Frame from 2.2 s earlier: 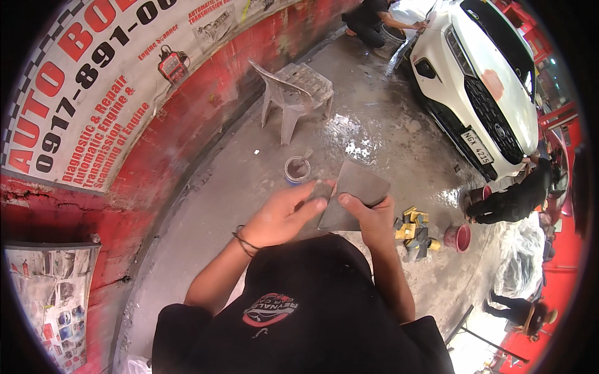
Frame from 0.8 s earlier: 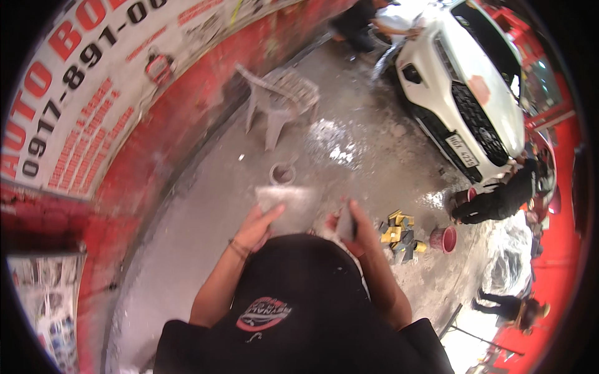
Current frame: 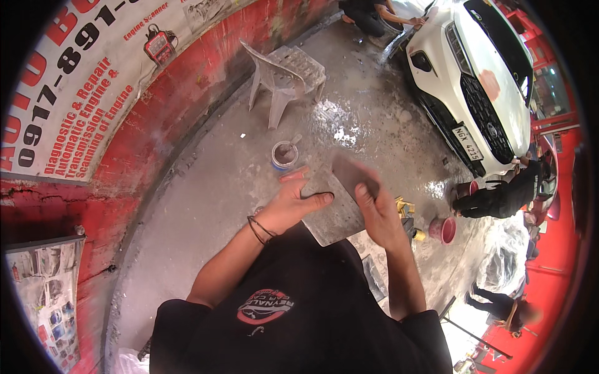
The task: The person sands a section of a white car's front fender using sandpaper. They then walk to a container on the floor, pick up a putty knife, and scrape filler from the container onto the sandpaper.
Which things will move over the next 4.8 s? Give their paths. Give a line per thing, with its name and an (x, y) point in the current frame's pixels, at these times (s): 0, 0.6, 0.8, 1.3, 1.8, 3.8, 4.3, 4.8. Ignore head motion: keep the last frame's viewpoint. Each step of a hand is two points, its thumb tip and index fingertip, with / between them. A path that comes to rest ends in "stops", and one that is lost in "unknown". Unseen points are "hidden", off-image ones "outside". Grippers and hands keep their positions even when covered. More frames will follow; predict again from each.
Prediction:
grey metal mixing plate: (332, 215) (329, 194) (295, 206) (240, 225) (281, 206) hidden (247, 151) (229, 187)
grey metal putty spreader: (354, 178) (394, 187) (354, 234) (352, 234) (361, 174) hidden (315, 155) (317, 157)
left hand: (328, 198)/(332, 188) (329, 183)/(323, 182) (264, 216)/(257, 217) (240, 224)/(238, 220) (288, 202)/(298, 188) (331, 114)/(331, 112) (245, 151)/(243, 145) (244, 198)/(227, 176)
right hand: (366, 180)/(359, 162) (403, 178)/(394, 177) (359, 223)/(353, 231) (357, 228)/(362, 230) (373, 189)/(367, 187) (326, 153)/(326, 159) (300, 149)/(307, 139) (302, 154)/(307, 138)

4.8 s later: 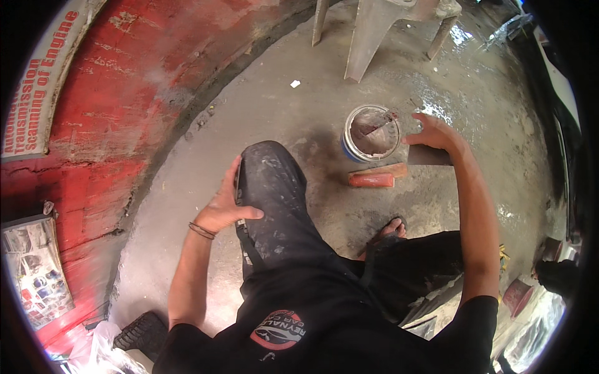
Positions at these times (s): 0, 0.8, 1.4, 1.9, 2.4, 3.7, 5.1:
grey metal mixing plate: (238, 182) (235, 86) (299, 75) (293, 77) (370, 96) (350, 82) (346, 87)
grey metal putty spreader: (431, 155) (417, 145) (401, 157) (405, 165) hidden (448, 201) hidden
long flat stirring stick: (382, 123) (387, 120) (384, 129) (387, 136) (445, 136) (407, 127) (394, 114)
red hardener tube: (372, 180) (372, 180) (372, 180) (372, 180) (372, 180) (372, 180) (388, 184)
left hand: (262, 214)/(241, 156) (206, 78)/(225, 54) (271, 65)/(285, 63) (278, 69)/(279, 70) (341, 76)/(341, 79) (333, 63)/(336, 65) (324, 69)/(338, 69)
right hand: (406, 142)/(417, 114) (392, 118)/(409, 117) (387, 134)/(385, 126) (390, 141)/(389, 135) (480, 158)/(478, 143) (444, 139)/(442, 131) (388, 180)/(393, 183)

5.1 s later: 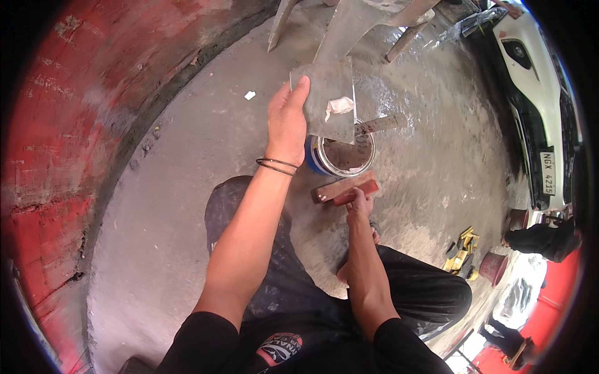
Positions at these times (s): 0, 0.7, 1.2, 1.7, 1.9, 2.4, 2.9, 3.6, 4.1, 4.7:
grey metal mixing plate: (326, 99) (331, 95) (376, 148) (381, 152) (380, 154) (395, 180) (392, 175) (387, 176) (357, 120) (372, 121)
red hardener tube: (356, 193) (411, 176) (439, 198) (431, 201) (430, 199) (431, 185) (442, 189) (434, 184) (356, 198) (350, 200)
left hand: (301, 78)/(314, 76) (315, 72)/(309, 76) (371, 121)/(372, 129) (372, 130)/(377, 137) (370, 131)/(375, 134) (392, 153)/(381, 164) (387, 151)/(388, 154) (387, 153)/(389, 153) (336, 91)/(348, 94) (348, 96)/(361, 92)
right hand: (355, 188)/(360, 190) (403, 165)/(399, 159) (428, 181)/(417, 179) (417, 185)/(406, 186) (414, 184)/(405, 186) (415, 186)/(409, 186) (423, 178)/(413, 179) (415, 180)/(409, 179) (362, 180)/(360, 177) (426, 136)/(420, 135)

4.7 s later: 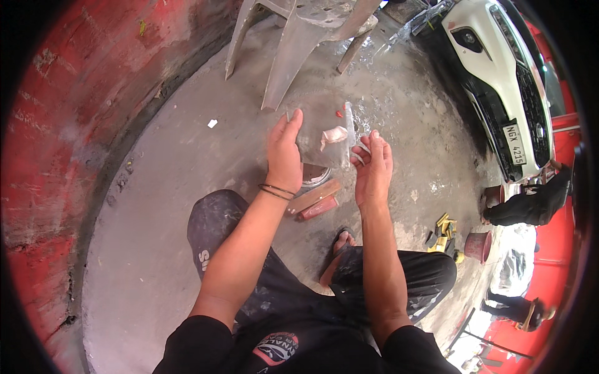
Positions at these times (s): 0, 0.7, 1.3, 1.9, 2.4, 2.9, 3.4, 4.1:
grey metal mixing plate: (321, 131) (307, 120) (297, 116) (240, 94) (239, 95) (241, 93) (251, 97) (308, 122)
grey metal putty spreader: (352, 131) (389, 167) (315, 214) (259, 250) (260, 239) (291, 265) (313, 233) (335, 160)
left hand: (296, 113)/(308, 107) (288, 108)/(293, 102) (273, 106)/(282, 100) (211, 88)/(218, 82) (209, 92)/(215, 86) (210, 92)/(217, 86) (226, 91)/(232, 84) (297, 117)/(299, 112)
right hand: (375, 135)/(371, 135) (438, 171)/(400, 141) (354, 197)/(328, 174) (274, 291)/(257, 275) (257, 252)/(269, 217) (289, 271)/(282, 251) (350, 226)/(309, 221) (328, 164)/(333, 144)

